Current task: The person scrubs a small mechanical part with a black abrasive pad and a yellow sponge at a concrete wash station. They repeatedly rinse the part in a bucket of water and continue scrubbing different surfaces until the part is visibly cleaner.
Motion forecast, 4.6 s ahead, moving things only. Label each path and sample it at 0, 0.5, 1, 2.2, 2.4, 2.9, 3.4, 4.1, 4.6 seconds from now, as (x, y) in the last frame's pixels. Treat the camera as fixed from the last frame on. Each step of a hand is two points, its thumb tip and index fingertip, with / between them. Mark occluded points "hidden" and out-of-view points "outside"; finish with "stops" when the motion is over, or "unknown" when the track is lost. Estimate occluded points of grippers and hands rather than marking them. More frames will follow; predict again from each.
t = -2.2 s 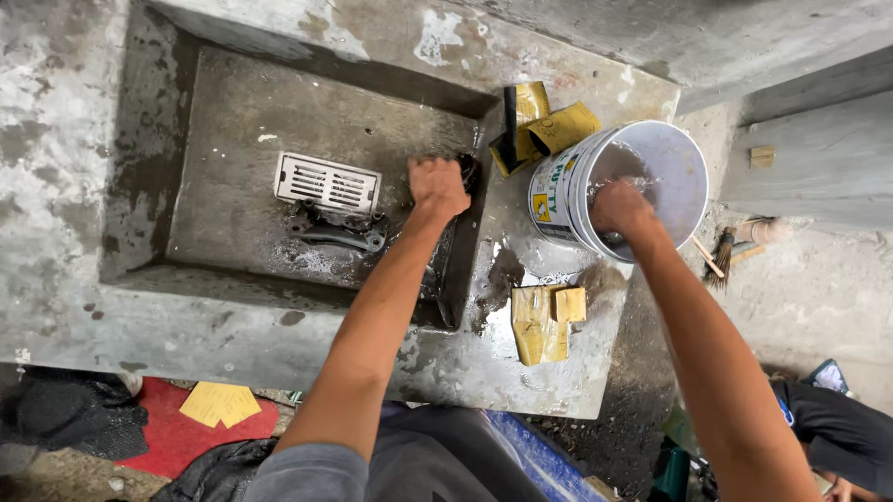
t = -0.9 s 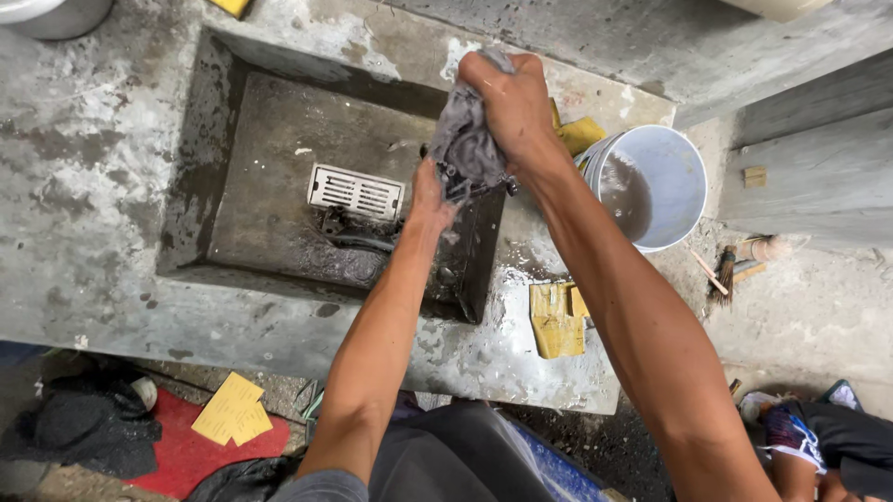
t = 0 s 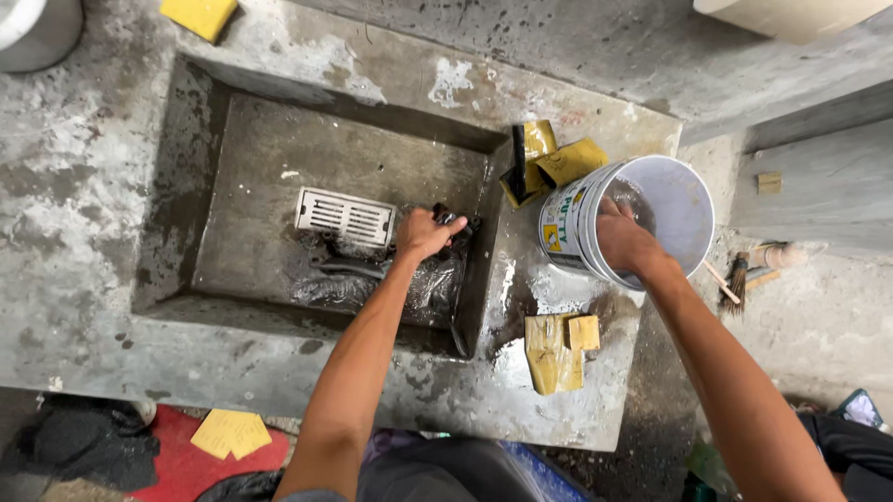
black metal caliper body: (448, 230) (434, 229) (442, 214) (405, 247) (399, 260) (441, 238) (449, 222) (449, 225) (443, 220)
gray cloth rag: (625, 206) (618, 236) (623, 198) (634, 216) (623, 224) (600, 210) (513, 193) (623, 243) (619, 235)
left hand: (470, 219)/(453, 230) (436, 188)/(410, 208) (393, 175)/(417, 180) (379, 196)/(412, 203) (381, 203)/(409, 206) (432, 188)/(461, 180) (440, 179)/(465, 181) (425, 175)/(408, 185) (419, 170)/(406, 185)
right hand: (580, 250)/(571, 224) (609, 224)/(593, 219) (644, 142)/(624, 145) (610, 233)/(623, 220) (592, 225)/(595, 219) (619, 159)/(613, 149) (514, 144)/(536, 133) (609, 227)/(622, 231) (591, 238)/(610, 208)

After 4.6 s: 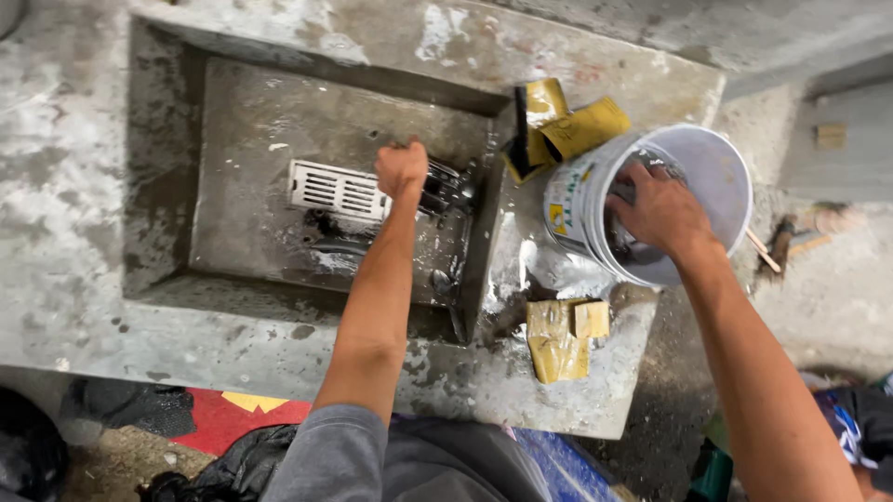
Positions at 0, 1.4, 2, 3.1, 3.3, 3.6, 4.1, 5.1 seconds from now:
black metal caliper body: (441, 187) (421, 198) stops
gray cloth rag: (638, 202) (719, 156) (459, 33) (638, 196) stops
curved dark metal bracket: (339, 244) (382, 158) (428, 128) (340, 206) (345, 201) (351, 201) (344, 224) (344, 224)
worn yellow-backed sandpaper sheet: (555, 342) (555, 342) (555, 342) (555, 342) (555, 342) (555, 342) (555, 342) (550, 318)
small yellow sponge block: (592, 319) (592, 319) (592, 319) (592, 319) (592, 319) (592, 319) (595, 327) (596, 347)
left hand: (413, 132)/(401, 148) (383, 158)/(386, 170) (393, 74)/(413, 133) (350, 179)/(347, 192) (365, 187)/(354, 192) (365, 197)/(354, 192) (480, 284)/(490, 263) (535, 302)/(532, 276)
right hand: (604, 207)/(628, 171) (764, 137)/(724, 117) outside (696, 208)/(707, 195) (663, 295)/(661, 290) (600, 317)/(629, 304) (580, 309)/(607, 316) (583, 319)/(574, 305)

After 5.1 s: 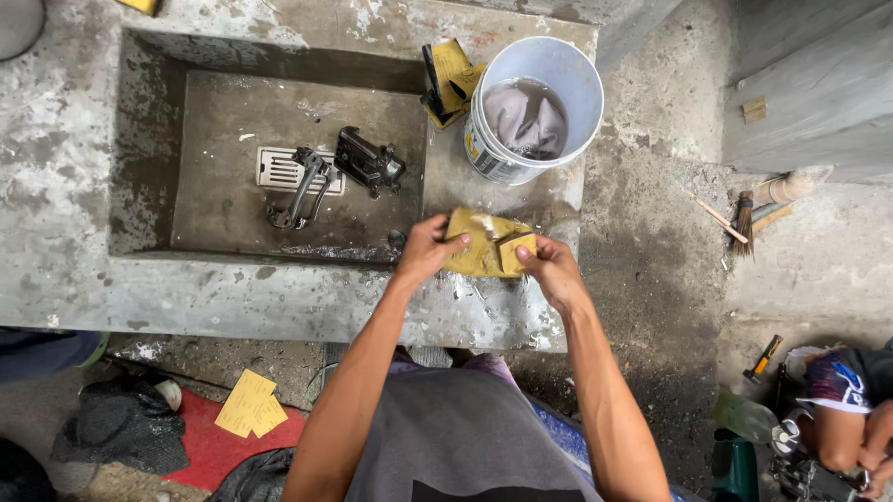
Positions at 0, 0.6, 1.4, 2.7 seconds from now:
worn yellow-backed sandpaper sheet: (481, 244) (459, 240) (448, 243) (482, 250)
small yellow sponge block: (516, 252) (520, 228) (458, 212) (486, 220)
left hand: (472, 239)/(470, 220) (456, 228)/(454, 223) (440, 221)/(439, 210) (424, 232)/(420, 212)
right hand: (515, 248)/(507, 239) (523, 210)/(507, 209) (464, 201)/(462, 197) (471, 212)/(493, 209)

